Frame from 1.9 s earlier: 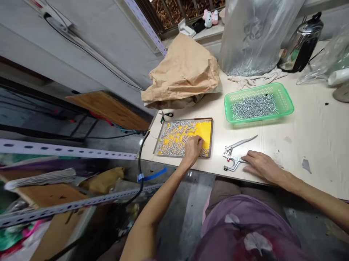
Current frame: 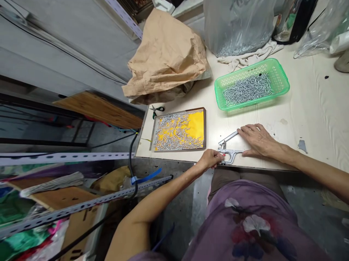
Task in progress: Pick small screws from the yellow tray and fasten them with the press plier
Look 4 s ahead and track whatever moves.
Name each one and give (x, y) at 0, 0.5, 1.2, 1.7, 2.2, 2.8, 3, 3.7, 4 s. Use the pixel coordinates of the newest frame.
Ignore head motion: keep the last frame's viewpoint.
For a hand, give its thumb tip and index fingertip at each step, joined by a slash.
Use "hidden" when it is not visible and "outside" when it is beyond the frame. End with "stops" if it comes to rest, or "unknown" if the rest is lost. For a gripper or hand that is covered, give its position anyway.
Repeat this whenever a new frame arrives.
silver press plier: (230, 149) (238, 148) (242, 145) (228, 146) (234, 137) (229, 149) stops
left hand: (226, 156)/(221, 161) (239, 155)/(238, 141) (241, 147)/(237, 146) (250, 160)/(250, 150) (248, 180)/(249, 174) (199, 135)/(201, 138) (197, 136)/(201, 137) (227, 154)/(223, 158) (228, 156)/(223, 160)
right hand: (239, 152)/(235, 132) (240, 152)/(240, 140) (246, 144)/(247, 148) (248, 133)/(248, 132) (219, 154)/(224, 156) (229, 99)/(222, 92) (232, 127)/(230, 127) (244, 151)/(244, 153) (244, 151)/(243, 153)

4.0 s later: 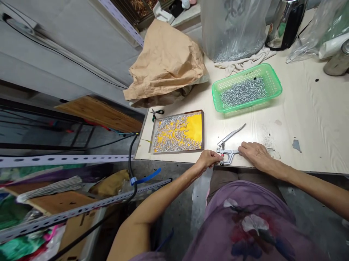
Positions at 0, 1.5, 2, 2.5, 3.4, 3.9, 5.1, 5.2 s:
silver press plier: (229, 149) (229, 150) (230, 150) (231, 149) (236, 143) (234, 142) (212, 146) (212, 146)
left hand: (226, 157)/(220, 161) (228, 157)/(223, 160) (224, 160)/(222, 161) (226, 160)/(222, 162) (236, 147)/(235, 141) (236, 145)/(236, 136) (211, 137)/(214, 134) (198, 133)/(200, 131)
right hand: (241, 151)/(241, 153) (240, 127)/(239, 131) (242, 128)/(240, 132) (238, 153)/(243, 138) (236, 144)/(239, 141) (235, 144)/(238, 136) (214, 116)/(213, 118) (220, 104)/(218, 103)

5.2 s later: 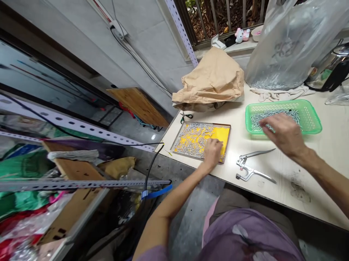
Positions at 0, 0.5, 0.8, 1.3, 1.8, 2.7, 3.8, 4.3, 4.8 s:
silver press plier: (249, 166) (249, 166) (249, 166) (245, 168) (251, 168) (252, 170) (262, 174) (250, 168) (257, 160)
small metal screw: hidden (217, 142) (217, 144) (230, 162) (240, 170) (239, 174) hidden hidden hidden
left hand: (222, 146)/(224, 145) (218, 141)/(217, 142) (221, 144)/(217, 145) (233, 163)/(229, 161) (244, 171)/(239, 173) (243, 178)/(237, 177) (256, 176)/(258, 174) (260, 184)/(271, 179) (262, 186)/(272, 180)
right hand: (260, 128)/(255, 127) (228, 140)/(226, 139) (216, 141)/(216, 143) (241, 155)/(238, 156) (264, 175)/(261, 179) (259, 179)/(259, 153) (261, 174)/(262, 177) (270, 167)/(268, 162) (244, 169)/(244, 173)

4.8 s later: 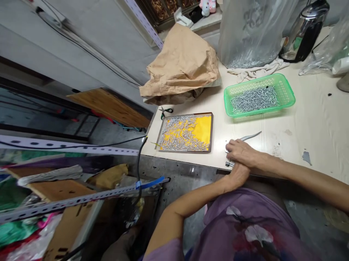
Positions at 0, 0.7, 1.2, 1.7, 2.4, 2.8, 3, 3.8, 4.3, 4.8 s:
silver press plier: (242, 142) (237, 152) (237, 152) (240, 151) (240, 153) (240, 155) (240, 155) (249, 155) (250, 152) (237, 152)
small metal screw: hidden hidden (200, 139) (231, 156) (233, 159) (233, 162) (233, 162) hidden hidden hidden
left hand: (249, 165)/(258, 158) (209, 140)/(210, 139) (200, 140)/(202, 142) (232, 156)/(229, 160) (236, 162)/(230, 165) (235, 164)/(230, 167) (235, 164)/(230, 168) (248, 160)/(248, 151) (250, 157)/(250, 147) (262, 171)/(263, 162)
right hand: (230, 153)/(231, 156) (245, 97)/(243, 96) (248, 146)/(245, 146) (252, 155)/(252, 158) (255, 157)/(252, 162) (250, 159)/(247, 139) (249, 158)/(248, 141) (251, 157)/(251, 153) (252, 155)/(252, 146) (242, 142)/(239, 143)

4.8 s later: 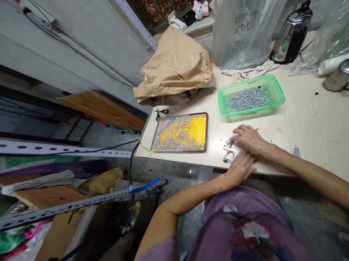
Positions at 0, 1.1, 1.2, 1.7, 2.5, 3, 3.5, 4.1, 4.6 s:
small metal screw: hidden hidden hidden hidden (226, 150) (227, 154) (227, 157) (228, 160) (228, 161)
left hand: (255, 167)/(256, 158) (193, 141)/(196, 143) (192, 140)/(194, 141) (201, 135)/(205, 136) (226, 149)/(224, 151) (227, 156)/(224, 160) (230, 157)/(225, 161) (229, 163)/(227, 166) (230, 163)/(228, 165)
right hand: (236, 140)/(234, 141) (237, 132)/(233, 131) (239, 135)/(236, 135) (239, 141)/(236, 142) (246, 157)/(245, 156) (247, 155)/(245, 156) (248, 153)/(245, 155) (250, 155)/(247, 158) (245, 155)/(240, 135)

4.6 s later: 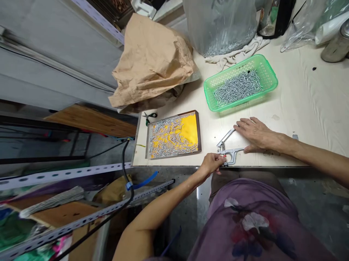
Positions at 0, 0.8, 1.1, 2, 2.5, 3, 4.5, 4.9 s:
silver press plier: (230, 148) (239, 145) (242, 145) (228, 147) (234, 136) (227, 134) (232, 142) (231, 144)
left hand: (227, 159)/(226, 162) (238, 153)/(236, 139) (240, 150)/(240, 139) (252, 166)/(252, 152) (244, 158)/(248, 149) (228, 141)/(232, 135) (227, 149)/(225, 153) (229, 154)/(226, 157)
right hand: (242, 149)/(234, 129) (244, 149)/(242, 137) (246, 148)/(244, 141) (243, 134)/(243, 133) (221, 155)/(224, 156) (207, 122)/(206, 123) (244, 143)/(241, 147) (243, 145)/(241, 148)

